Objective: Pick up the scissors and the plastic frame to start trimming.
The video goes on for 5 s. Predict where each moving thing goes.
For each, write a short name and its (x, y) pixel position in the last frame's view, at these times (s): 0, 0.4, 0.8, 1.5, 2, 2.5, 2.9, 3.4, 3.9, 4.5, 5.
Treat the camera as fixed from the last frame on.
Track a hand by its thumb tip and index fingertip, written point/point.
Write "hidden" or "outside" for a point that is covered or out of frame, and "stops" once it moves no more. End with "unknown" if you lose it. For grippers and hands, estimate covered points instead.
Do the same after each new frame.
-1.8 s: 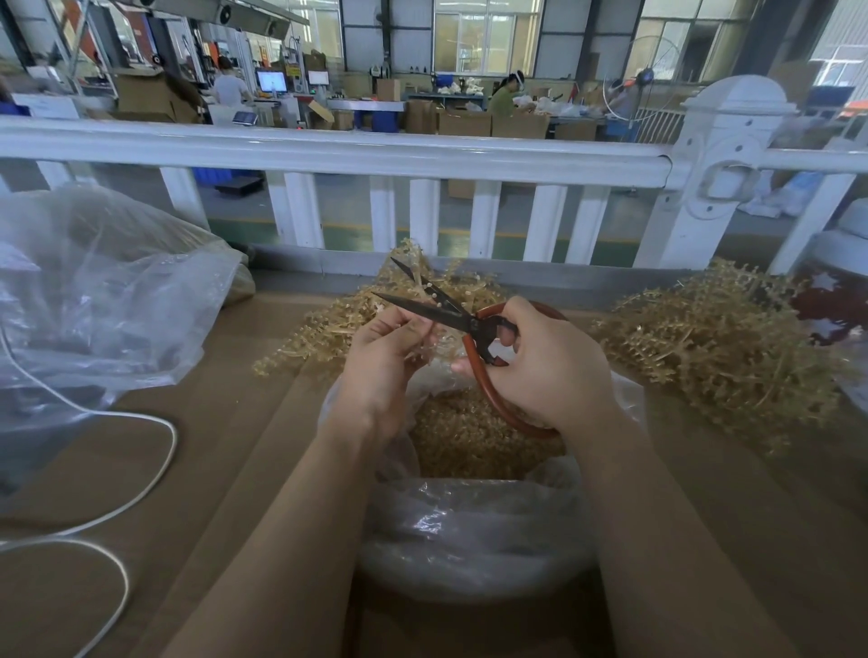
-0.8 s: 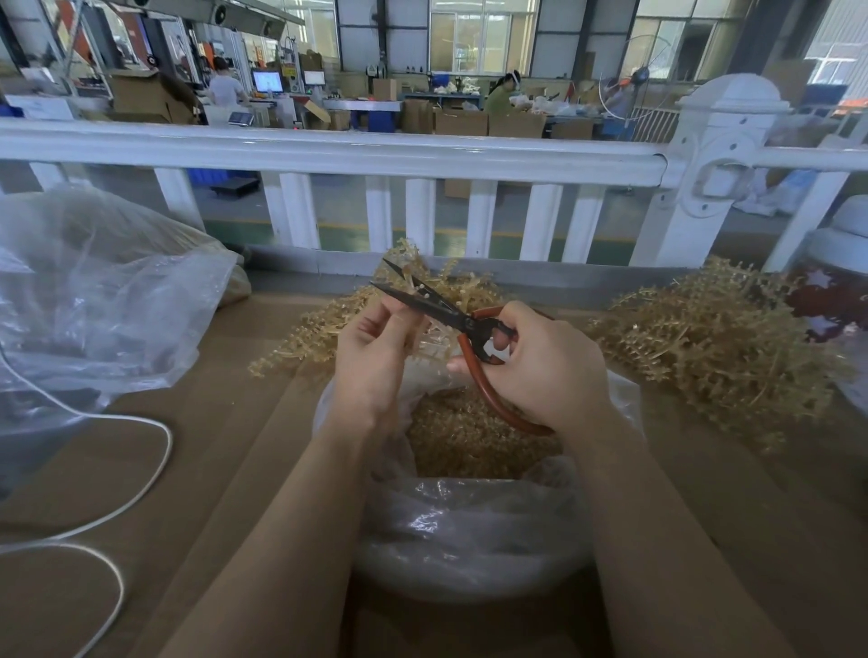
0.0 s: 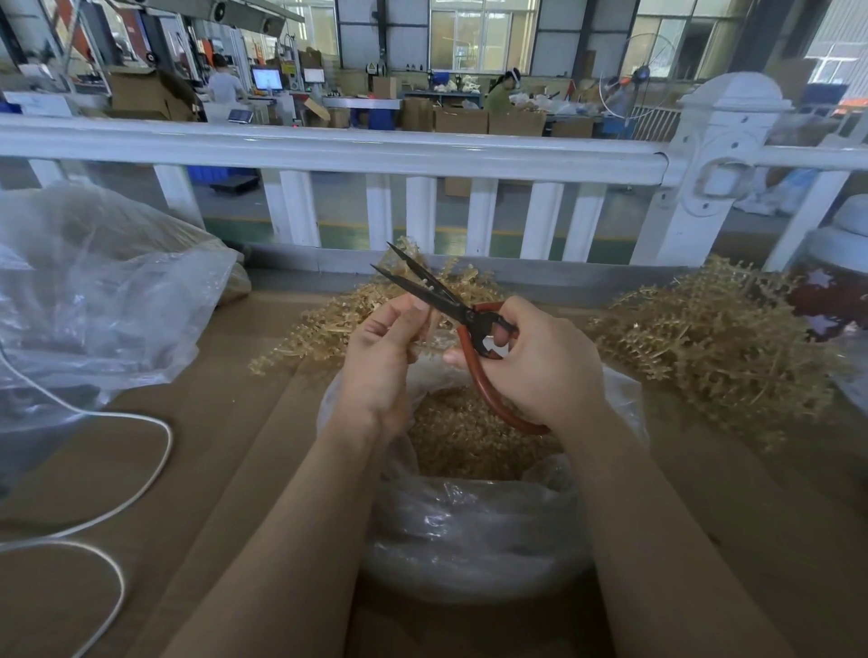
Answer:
red-handled scissors: (472, 320) (473, 319) (478, 321) (474, 321) (484, 318) (498, 296) (512, 286) (519, 281) (568, 264) (532, 278) (488, 316)
gold plastic sprig frame: (427, 298) (428, 297) (429, 303) (430, 302) (414, 308) (445, 323) (457, 327) (465, 320) (482, 300) (464, 297) (410, 284)
left hand: (422, 308)/(433, 312) (424, 308)/(432, 312) (426, 304)/(432, 316) (423, 308)/(438, 317) (390, 300)/(405, 305) (438, 313)/(427, 310) (455, 340)/(438, 306) (460, 335)/(444, 306) (489, 351)/(487, 341) (461, 321)/(467, 323) (432, 315)/(434, 298)
right hand: (443, 350)/(501, 346) (441, 350)/(498, 346) (448, 348)/(495, 337) (442, 353)/(491, 339) (450, 345)/(493, 346) (465, 331)/(482, 314) (471, 322)/(491, 311) (477, 318)/(498, 313) (511, 297)/(537, 299) (488, 303)/(512, 300) (450, 339)/(478, 328)

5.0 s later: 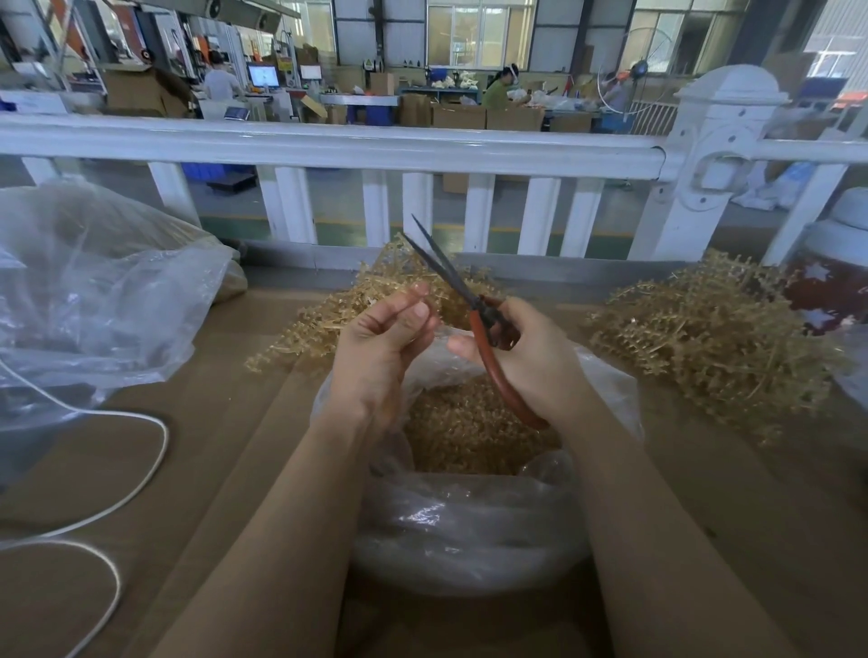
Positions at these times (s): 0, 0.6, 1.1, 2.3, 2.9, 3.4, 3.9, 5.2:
red-handled scissors: (483, 313) (476, 334) (476, 327) stops
right hand: (444, 337)/(473, 326) (441, 366)/(476, 338) (446, 359)/(492, 336) (451, 354)/(502, 338) (455, 350)/(507, 343) (452, 350)/(501, 338) (453, 348)/(502, 339) (450, 348)/(499, 345)

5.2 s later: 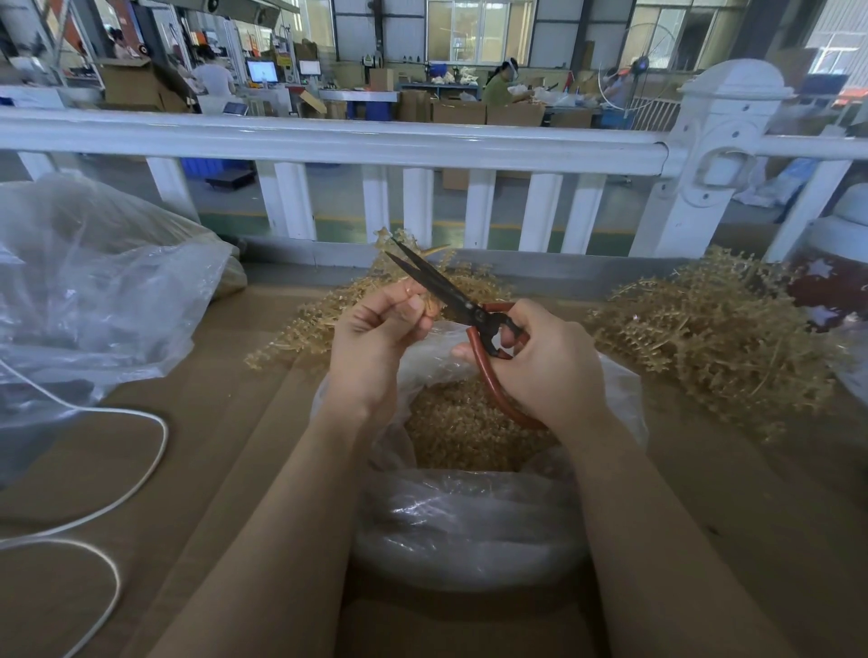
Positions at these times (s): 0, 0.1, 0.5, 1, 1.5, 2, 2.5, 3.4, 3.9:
red-handled scissors: (480, 317) (485, 311) (498, 287) (489, 291) (491, 299) (480, 323) (478, 324) stops
gold plastic sprig frame: (418, 277) (424, 284) (447, 298) (440, 296) (440, 280) (432, 288) stops
left hand: (421, 306)/(428, 296) (428, 309)/(436, 299) (452, 322)/(462, 315) (447, 318)/(444, 317) (433, 306)/(434, 305) (419, 305)/(434, 316) (422, 305)/(430, 314) (418, 310)/(423, 307) (416, 303)/(424, 304)
right hand: (451, 345)/(500, 342) (455, 333)/(505, 342) (460, 321)/(484, 307) (460, 328)/(478, 303) (453, 331)/(488, 319) (449, 359)/(492, 330) (455, 349)/(499, 340) (451, 357)/(500, 347) (450, 354)/(497, 340)

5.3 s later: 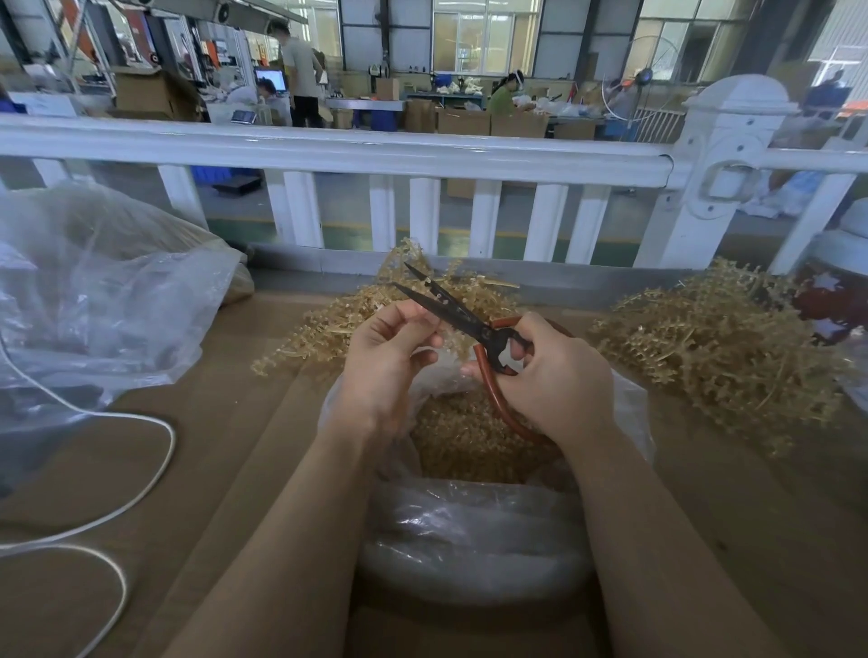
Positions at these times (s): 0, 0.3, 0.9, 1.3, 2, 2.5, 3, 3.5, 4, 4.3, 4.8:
red-handled scissors: (488, 338) (487, 339) (484, 338) (485, 341) (487, 345) (508, 314) (502, 323) (488, 337) stops
gold plastic sprig frame: (448, 301) (447, 301) (443, 299) (432, 302) (424, 314) (461, 339) (455, 329) stops
left hand: (435, 322)/(440, 321) (432, 323)/(439, 323) (435, 326)/(436, 318) (422, 310)/(430, 308) (403, 316)/(419, 322) (446, 330)/(443, 321) (431, 318)/(444, 319) stops
right hand: (468, 359)/(511, 351) (459, 361)/(513, 354) (458, 366)/(506, 360) (456, 372)/(511, 366) (454, 375)/(497, 359) (476, 350)/(498, 334) (469, 344)/(499, 337) (456, 364)/(499, 348) (463, 357)/(504, 347) stops

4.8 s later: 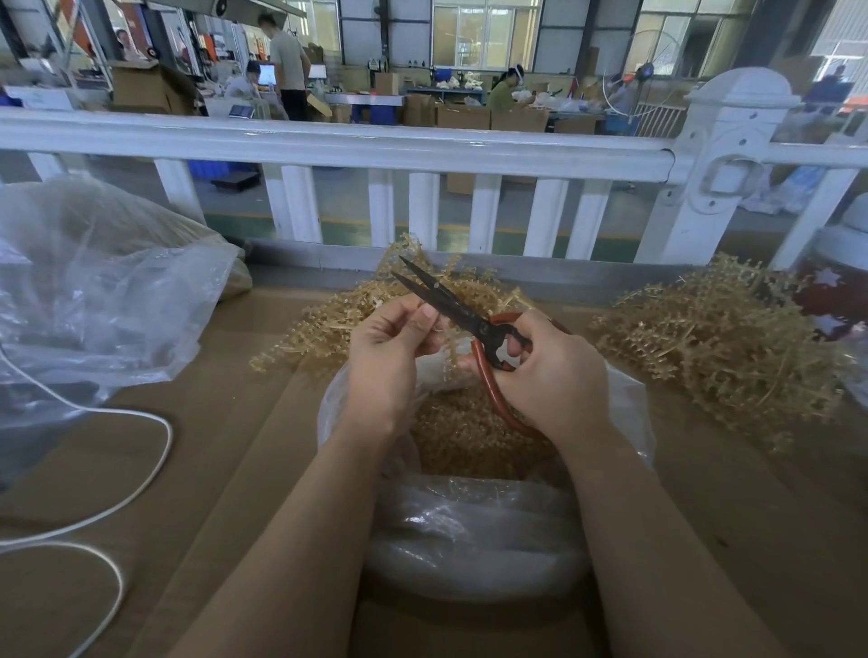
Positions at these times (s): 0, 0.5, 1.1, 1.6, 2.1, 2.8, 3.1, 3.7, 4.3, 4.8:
red-handled scissors: (486, 332) (509, 303) (527, 293) (536, 286) (565, 275) (565, 273) (530, 286) (541, 279) (533, 280) (518, 285)
gold plastic sprig frame: (452, 328) (448, 312) (432, 295) (445, 304) (464, 343) (471, 310) (468, 311) (476, 317) (457, 320) (444, 314)
left hand: (427, 312)/(441, 316) (412, 304)/(422, 298) (381, 296)/(385, 286) (393, 297)/(400, 287) (447, 320)/(437, 290) (444, 289)/(436, 308) (448, 296)/(439, 318) (466, 318)/(454, 303) (478, 341)/(476, 350) (479, 356)/(478, 341)
right hand: (466, 348)/(502, 343) (465, 337)/(487, 329) (489, 322)/(504, 330) (491, 326)/(517, 326) (512, 315)/(537, 313) (517, 304)/(520, 314) (479, 333)/(508, 327) (495, 323)/(505, 314) (485, 328)/(500, 320) (472, 331)/(492, 325)

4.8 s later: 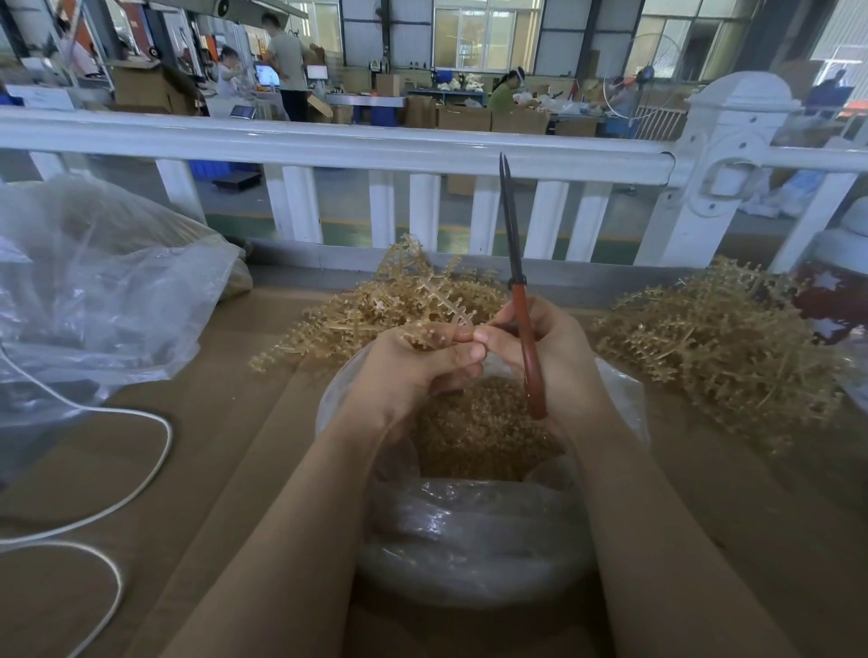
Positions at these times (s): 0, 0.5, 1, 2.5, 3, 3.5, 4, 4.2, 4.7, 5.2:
red-handled scissors: (518, 286) (511, 289) (489, 329) (476, 338) stops
gold plastic sprig frame: (445, 315) (437, 313) (391, 313) (387, 308) (383, 309) (388, 310) (391, 311) stops
left hand: (480, 357)/(478, 343) (475, 352)/(472, 342) (432, 319)/(427, 305) (431, 312)/(426, 319) (430, 316)/(423, 314) (435, 318)/(429, 317) (430, 318)/(433, 321) stops
right hand: (473, 333)/(492, 327) (469, 330)/(489, 327) (453, 364)/(487, 344) (446, 374)/(483, 351) (445, 374)/(492, 359) (446, 373)/(493, 353) (447, 373)/(495, 356) (448, 368)/(502, 355) stops

